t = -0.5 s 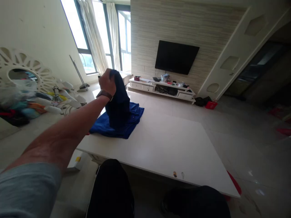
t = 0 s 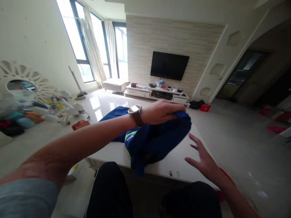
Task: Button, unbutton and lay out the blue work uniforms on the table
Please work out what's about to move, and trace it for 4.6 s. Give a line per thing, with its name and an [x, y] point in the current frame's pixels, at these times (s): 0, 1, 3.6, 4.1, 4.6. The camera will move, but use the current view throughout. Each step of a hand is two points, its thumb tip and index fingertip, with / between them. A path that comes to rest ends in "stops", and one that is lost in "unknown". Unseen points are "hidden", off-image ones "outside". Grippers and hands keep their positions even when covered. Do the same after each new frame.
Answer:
blue work jacket with yellow reflective stripes: [155, 140] [191, 153] [164, 145] stops
left hand: [174, 114]/[177, 113] [164, 154]/[164, 153] [135, 169]/[141, 166] [136, 169]/[141, 165] [145, 163]/[144, 163]
right hand: [187, 157]/[189, 140] [254, 126]/[262, 123] unknown

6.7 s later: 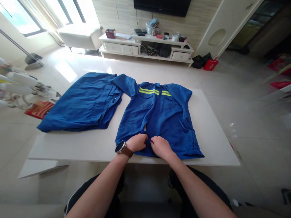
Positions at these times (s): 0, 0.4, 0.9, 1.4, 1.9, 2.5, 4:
blue work jacket with yellow reflective stripes: [157, 116] [159, 117] [159, 116] [159, 117] [158, 117] [158, 118] [157, 128]
left hand: [143, 145]/[147, 143] [147, 134]/[152, 133] [151, 134]/[155, 135] [153, 134]/[156, 135] [147, 158]/[149, 156] [147, 144]/[147, 140] [148, 142]/[146, 143]
right hand: [152, 142]/[151, 144] [155, 137]/[154, 136] [156, 136]/[152, 135] [160, 133]/[157, 136] [161, 136]/[159, 132] [157, 149]/[155, 141] [155, 156]/[153, 151]

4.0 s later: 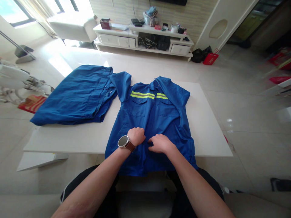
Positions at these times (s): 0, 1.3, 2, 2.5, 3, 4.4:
blue work jacket with yellow reflective stripes: [152, 121] [151, 124] [152, 124] [151, 124] [151, 124] [153, 136]
left hand: [143, 135]/[141, 136] [140, 133]/[140, 132] [145, 129]/[146, 125] unknown
right hand: [150, 148]/[148, 143] [148, 148]/[141, 141] [154, 129]/[157, 133] [159, 123]/[160, 130] [148, 136]/[148, 136] [153, 137]/[152, 130]

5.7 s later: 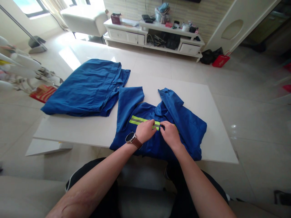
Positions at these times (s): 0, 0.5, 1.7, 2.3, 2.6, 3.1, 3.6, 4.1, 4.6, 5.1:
blue work jacket with yellow reflective stripes: [157, 138] [157, 138] [157, 139] [158, 140] [157, 140] [157, 141] [157, 141] [158, 142] [156, 143] [158, 132]
left hand: [154, 128]/[154, 126] [158, 126]/[156, 120] [156, 127]/[158, 126] [157, 128]/[162, 128] [157, 129]/[162, 130] [158, 129]/[162, 130] [158, 129]/[161, 131] [158, 129]/[160, 130] [146, 137]/[146, 123] [139, 104]/[136, 97]

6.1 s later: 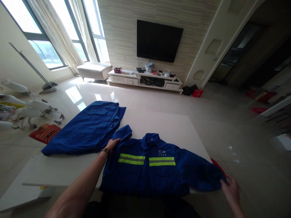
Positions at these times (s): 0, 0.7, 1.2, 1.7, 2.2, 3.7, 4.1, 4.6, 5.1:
blue work jacket with yellow reflective stripes: [146, 173] [149, 171] [148, 155] [144, 154] [146, 151] [147, 139] [146, 140] [146, 139] [143, 140]
left hand: [121, 138]/[117, 137] [130, 176]/[135, 159] [138, 134]/[139, 131] [91, 135]/[80, 129] [127, 162]/[130, 148] [141, 168]/[143, 160] [139, 172]/[143, 162] [141, 171]/[146, 169] unknown
right hand: [220, 179]/[223, 176] [168, 179]/[166, 164] [164, 138]/[165, 133] unknown

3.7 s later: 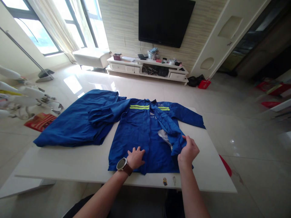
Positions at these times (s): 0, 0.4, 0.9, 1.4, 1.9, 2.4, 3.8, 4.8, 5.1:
left hand: [143, 162]/[145, 153] [141, 166]/[145, 155] [143, 165]/[148, 163] unknown
right hand: [189, 136]/[184, 136] [186, 136]/[188, 133] [188, 138]/[189, 135] [193, 139]/[194, 138] [202, 142]/[207, 136] [178, 136]/[186, 128] [180, 135]/[167, 125] [178, 136]/[165, 125] [169, 136]/[161, 126]

